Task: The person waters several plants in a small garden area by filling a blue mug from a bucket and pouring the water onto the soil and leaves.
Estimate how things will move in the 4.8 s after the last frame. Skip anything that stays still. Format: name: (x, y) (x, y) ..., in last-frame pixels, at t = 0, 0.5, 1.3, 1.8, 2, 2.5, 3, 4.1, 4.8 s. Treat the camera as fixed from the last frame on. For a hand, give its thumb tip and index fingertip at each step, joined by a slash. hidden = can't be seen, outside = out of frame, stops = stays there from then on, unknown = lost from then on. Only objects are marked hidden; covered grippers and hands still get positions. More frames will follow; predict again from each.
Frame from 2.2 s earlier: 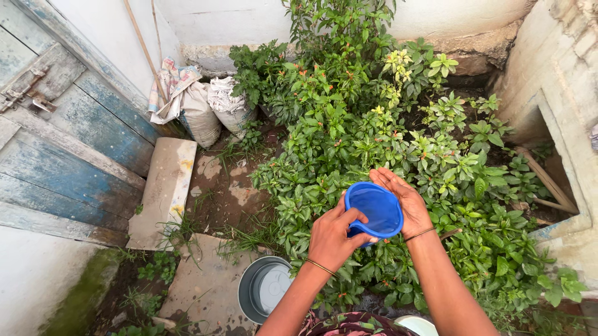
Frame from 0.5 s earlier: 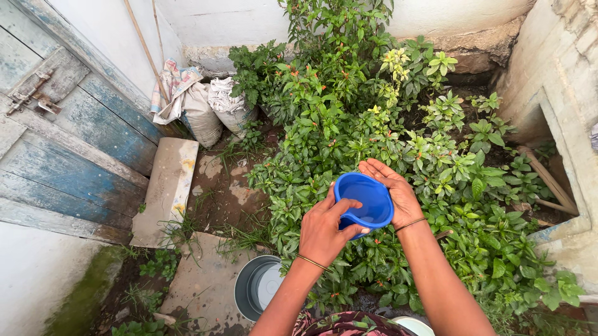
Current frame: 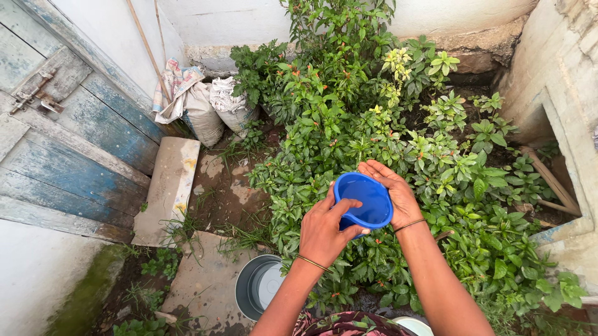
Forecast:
blue plastic mug: (363, 203) (361, 200) (354, 192) (352, 190) stops
left hand: (366, 236)/(357, 204) (365, 234)/(356, 202) (356, 223)/(348, 191) (354, 219)/(347, 187) (355, 220)/(347, 187) (355, 220)/(346, 187) (354, 220)/(345, 187) stops
right hand: (376, 176)/(368, 162) (374, 174)/(366, 162) (367, 164)/(361, 160) (365, 163)/(358, 162) (365, 163)/(358, 162) (365, 163)/(357, 162) (364, 163)/(356, 165) stops

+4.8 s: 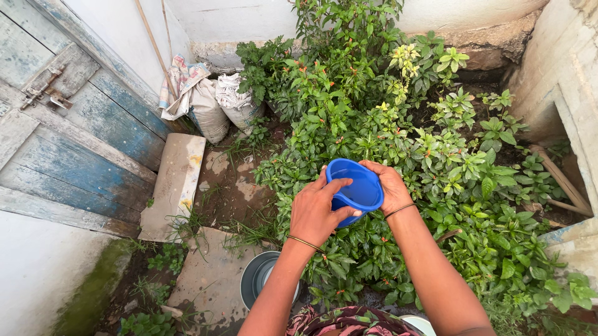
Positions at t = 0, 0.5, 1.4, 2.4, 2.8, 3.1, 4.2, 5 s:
blue plastic mug: (354, 188) (354, 188) (355, 189) (355, 189) (356, 188) (355, 188) (357, 185) (388, 197)
left hand: (357, 217)/(348, 181) (356, 216)/(348, 181) (358, 216)/(349, 181) (359, 216)/(349, 181) (359, 216)/(349, 180) (359, 215)/(348, 180) (361, 212)/(351, 174) (390, 225)/(385, 187)
right hand: (366, 161)/(358, 163) (366, 162)/(358, 164) (367, 162)/(357, 162) (368, 162)/(358, 162) (368, 163)/(358, 162) (368, 162)/(358, 163) (369, 159)/(360, 160) (401, 172)/(392, 174)

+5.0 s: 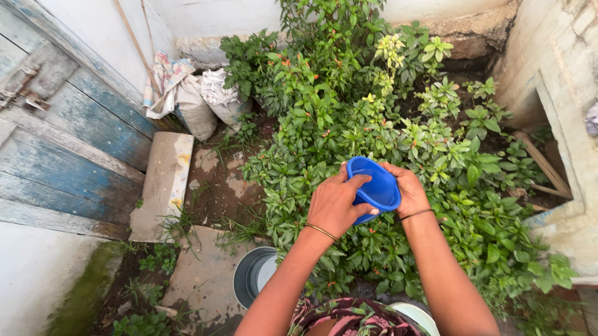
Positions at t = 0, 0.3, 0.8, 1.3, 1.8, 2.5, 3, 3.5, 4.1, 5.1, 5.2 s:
blue plastic mug: (372, 188) (384, 190) (388, 191) (383, 192) (369, 190) (338, 192) (326, 197) (327, 197) (328, 199) stops
left hand: (373, 214)/(367, 177) (385, 219)/(381, 182) (390, 219)/(387, 182) (384, 221)/(380, 183) (371, 220)/(365, 182) (342, 220)/(332, 184) (327, 224)/(317, 187) (325, 223)/(317, 187) (320, 225)/(317, 187) stops
right hand: (385, 163)/(376, 164) (398, 168)/(384, 169) (402, 168)/(389, 171) (395, 168)/(383, 171) (378, 174)/(368, 165) (349, 168)/(336, 170) (337, 173)/(327, 176) (342, 171)/(330, 174) (345, 175)/(332, 177) (349, 178)/(335, 180) (350, 179)/(337, 181)

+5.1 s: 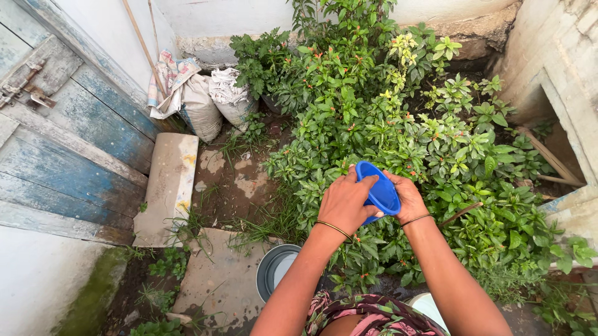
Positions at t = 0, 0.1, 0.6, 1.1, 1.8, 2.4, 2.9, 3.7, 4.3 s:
left hand: (378, 216)/(374, 176) (378, 217)/(375, 178) (380, 218)/(376, 176) (381, 217)/(377, 175) (382, 217)/(378, 175) (383, 216)/(378, 174) (384, 215)/(377, 174) (386, 211)/(378, 170) (388, 206)/(380, 167)

